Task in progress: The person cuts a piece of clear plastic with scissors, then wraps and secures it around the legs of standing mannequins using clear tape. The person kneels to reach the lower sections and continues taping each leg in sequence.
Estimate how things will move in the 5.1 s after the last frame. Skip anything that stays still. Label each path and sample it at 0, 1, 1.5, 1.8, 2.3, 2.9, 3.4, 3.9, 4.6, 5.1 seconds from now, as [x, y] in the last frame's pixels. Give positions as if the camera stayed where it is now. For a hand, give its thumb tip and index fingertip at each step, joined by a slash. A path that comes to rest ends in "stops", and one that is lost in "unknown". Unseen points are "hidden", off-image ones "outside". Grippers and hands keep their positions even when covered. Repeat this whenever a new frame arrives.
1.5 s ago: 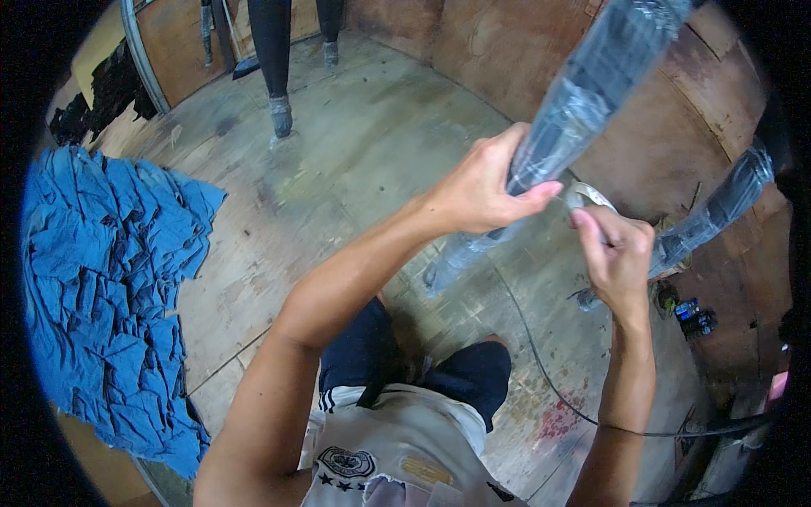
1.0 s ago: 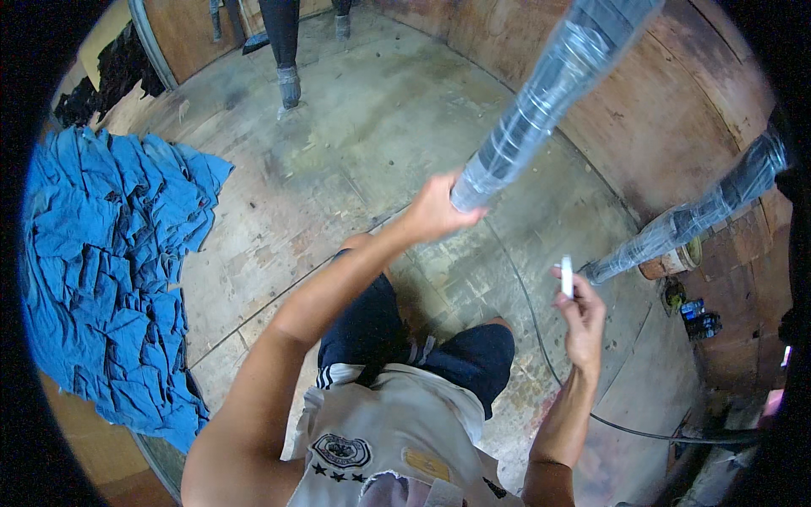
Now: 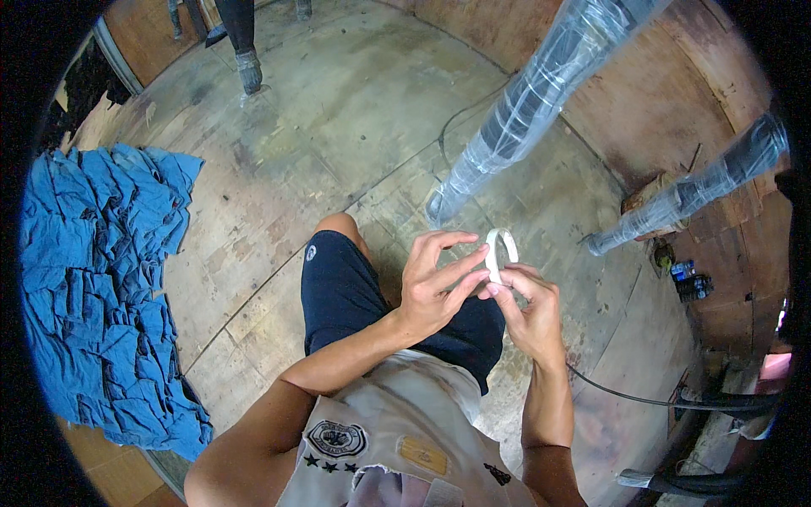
roll of clear tape: [501, 256] [495, 244] [497, 247] [471, 247] [472, 176] [511, 191] [485, 226] [479, 233] [485, 185] [468, 200]
black leg with plastic-wrapped end: [528, 104] [528, 104] [528, 104] [528, 104] [511, 80] [510, 84] [506, 89] [506, 89] [530, 95] [525, 86]
left hand: [480, 275]/[485, 251] [471, 259]/[469, 244] [472, 258]/[464, 232] [446, 242]/[440, 238] [424, 171]/[415, 159] [435, 210]/[433, 193] [447, 248]/[419, 199] [449, 222]/[461, 210] [430, 167]/[434, 168] [462, 192]/[449, 171]
right hand: [490, 285]/[489, 276] [479, 273]/[480, 265] [482, 274]/[483, 267] [470, 272]/[475, 269] [458, 192]/[466, 191] [518, 210]/[518, 208] [494, 244]/[496, 244] [488, 264]/[486, 257] [475, 193]/[479, 193] [471, 207]/[474, 205]

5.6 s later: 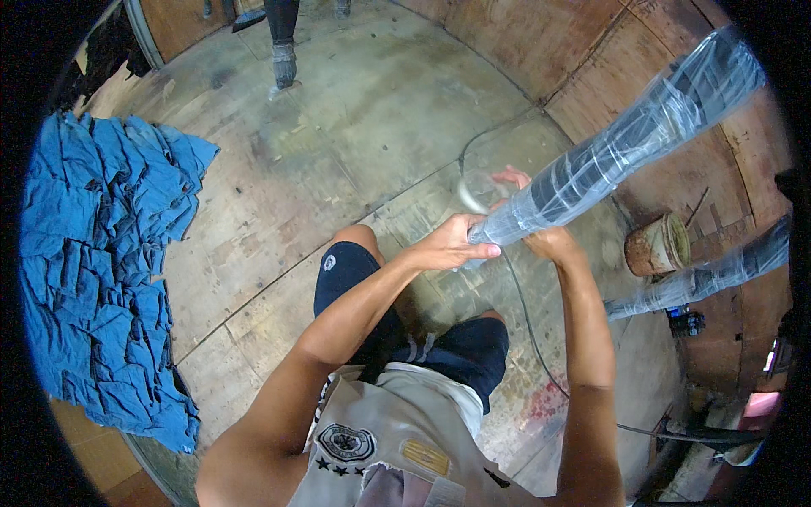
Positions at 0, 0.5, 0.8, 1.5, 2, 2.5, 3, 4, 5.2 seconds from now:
roll of clear tape: [482, 191] [472, 201] [477, 219] [491, 274] [478, 213] [461, 204] [473, 246] [476, 222] [440, 271]
black leg with plastic-wrapped end: [594, 167] [605, 173] [607, 164] [583, 166] [593, 199] [592, 168] [589, 192] [592, 200] [584, 177]
left hand: [500, 257]/[499, 237] [505, 258]/[506, 234] [508, 240]/[504, 205] [490, 248]/[489, 224] [484, 286]/[506, 260] [487, 252]/[486, 231] [480, 268]/[473, 241] [480, 291]/[486, 274] [479, 261]/[481, 242]
right hand: [502, 219]/[496, 199] [565, 218]/[580, 209] [445, 167]/[457, 164] [474, 299]/[478, 307] [495, 248]/[487, 232] [474, 225]/[488, 203] [434, 247]/[445, 241] [496, 247]/[488, 237] [400, 286]/[411, 283]

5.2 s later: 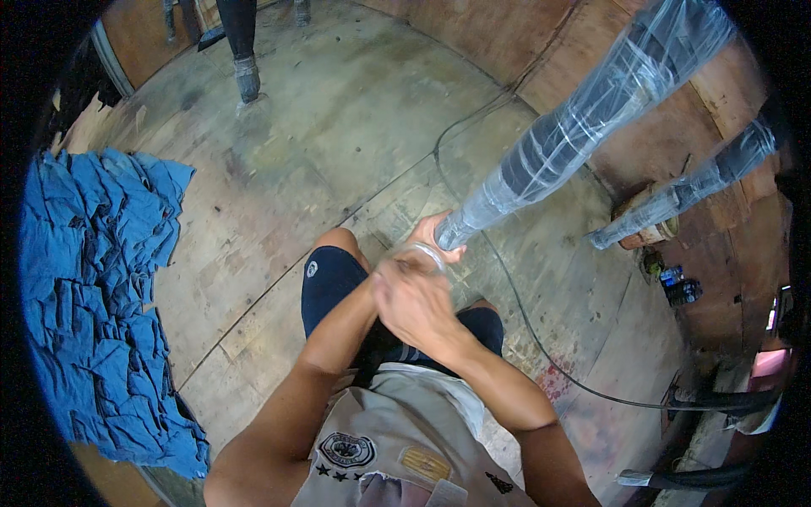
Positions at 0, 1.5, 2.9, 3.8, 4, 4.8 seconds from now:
roll of clear tape: [421, 259] [429, 229] [387, 195] [468, 187] [422, 178] hidden
black leg with plastic-wrapped end: [555, 147] [555, 156] [546, 153] [534, 146] [524, 144] [514, 111]
left hand: [461, 247]/[461, 227] [443, 242]/[450, 241] [412, 235]/[427, 212] [447, 254]/[438, 229] [430, 244]/[451, 226] [407, 190]/[403, 188]
right hand: [383, 279]/[393, 275] [369, 233]/[385, 236] [379, 198]/[386, 191] [478, 223]/[475, 204] [444, 216]/[431, 197] [354, 144]/[363, 141]

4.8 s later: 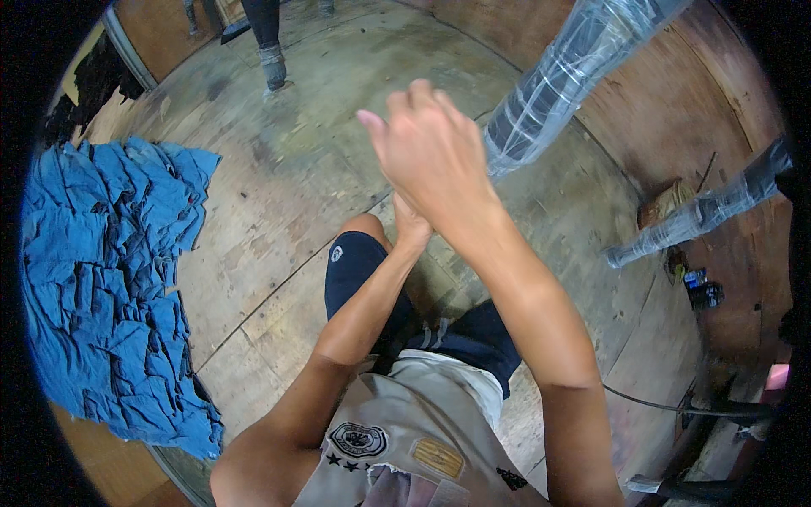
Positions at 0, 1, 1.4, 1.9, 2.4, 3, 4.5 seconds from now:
roll of clear tape: hidden [462, 241] [485, 230] [559, 212] [626, 293] [700, 256] hidden
black leg with plastic-wrapped end: [545, 101] [551, 130] [546, 134] [457, 88] [567, 12] [547, 47] [502, 62]
left hand: [438, 177]/[434, 175] [469, 231]/[462, 204] [474, 244]/[461, 202] [412, 211]/[401, 177] [557, 76]/[530, 46] [547, 96]/[536, 77] [323, 476]/[318, 482]
right hand: [388, 128]/[398, 125] [437, 241]/[448, 251] [488, 237]/[488, 237] [541, 214]/[533, 224] [618, 284]/[620, 282] [687, 254]/[691, 255] unknown

